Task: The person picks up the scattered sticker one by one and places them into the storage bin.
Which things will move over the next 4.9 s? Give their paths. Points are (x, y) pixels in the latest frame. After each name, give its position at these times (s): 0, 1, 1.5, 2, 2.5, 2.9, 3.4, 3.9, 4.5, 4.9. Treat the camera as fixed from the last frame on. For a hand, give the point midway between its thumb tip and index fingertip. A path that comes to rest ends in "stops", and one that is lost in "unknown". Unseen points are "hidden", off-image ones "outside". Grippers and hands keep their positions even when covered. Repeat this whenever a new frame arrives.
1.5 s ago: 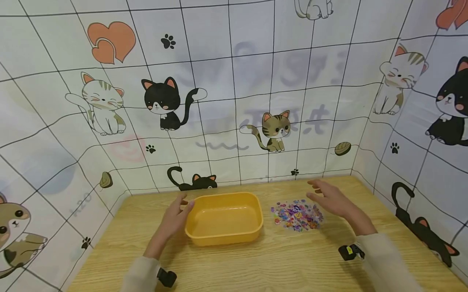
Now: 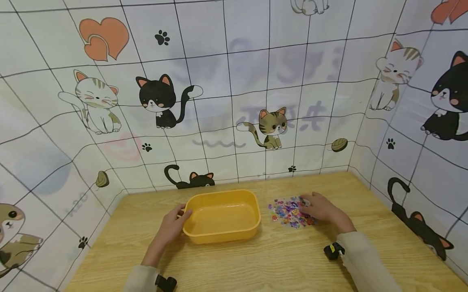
clear sticker sheet with purple figure: (294, 211) (293, 209) (293, 210) (294, 210) (295, 209) (297, 207) (298, 204) (300, 201) (300, 198) (300, 197)
right hand: (304, 203) (303, 208) (306, 203) (309, 203) (310, 202) (313, 200) (315, 195) (316, 190) stops

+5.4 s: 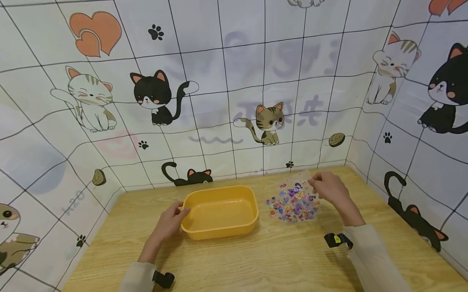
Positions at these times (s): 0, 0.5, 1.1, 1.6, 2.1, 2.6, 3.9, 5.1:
clear sticker sheet with purple figure: (297, 191) (296, 191) (296, 190) (297, 188) (295, 188) (292, 186) (277, 185) (264, 186)
right hand: (313, 182) (312, 182) (312, 179) (314, 176) (312, 175) (310, 174) (296, 174) (282, 174)

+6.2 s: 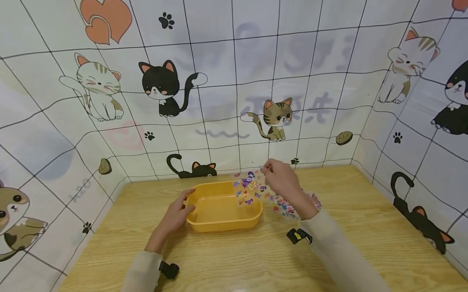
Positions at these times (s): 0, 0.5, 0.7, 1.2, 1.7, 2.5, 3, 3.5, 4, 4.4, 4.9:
clear sticker sheet with purple figure: (249, 186) (242, 187) (239, 187) (233, 190) (226, 195) (225, 205) (222, 208) stops
right hand: (264, 171) (256, 170) (253, 170) (244, 175) (239, 181) (240, 195) (238, 198) (241, 197) stops

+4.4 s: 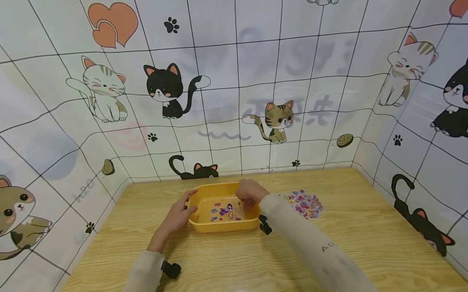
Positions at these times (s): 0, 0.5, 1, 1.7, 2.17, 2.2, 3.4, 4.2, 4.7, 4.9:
right hand: (244, 196) (244, 197) (242, 196) (254, 180) (285, 183) (287, 183) (315, 190) (316, 204) (318, 209) (319, 209)

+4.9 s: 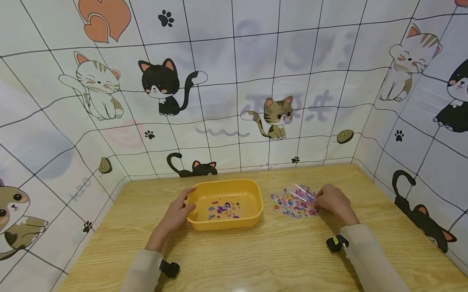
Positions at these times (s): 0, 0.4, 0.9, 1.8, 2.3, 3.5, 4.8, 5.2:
clear sticker sheet with pink and blue stickers: (302, 198) (304, 197) (305, 196) (307, 193) (307, 188) (307, 180) (296, 175) (290, 174)
right hand: (319, 206) (324, 205) (325, 204) (329, 198) (328, 191) (325, 183) (314, 176) (311, 176)

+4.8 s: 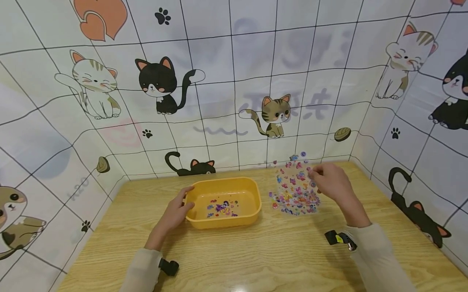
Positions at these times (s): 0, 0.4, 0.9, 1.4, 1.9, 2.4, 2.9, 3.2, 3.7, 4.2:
clear sticker sheet with pink and blue stickers: (293, 173) (288, 172) (272, 173) (249, 176) (236, 176) (229, 183) (224, 191) (223, 196) (222, 200) (221, 201)
right hand: (312, 174) (309, 174) (290, 176) (265, 177) (250, 177) (239, 183) (232, 190) (232, 195) (236, 194) (238, 196)

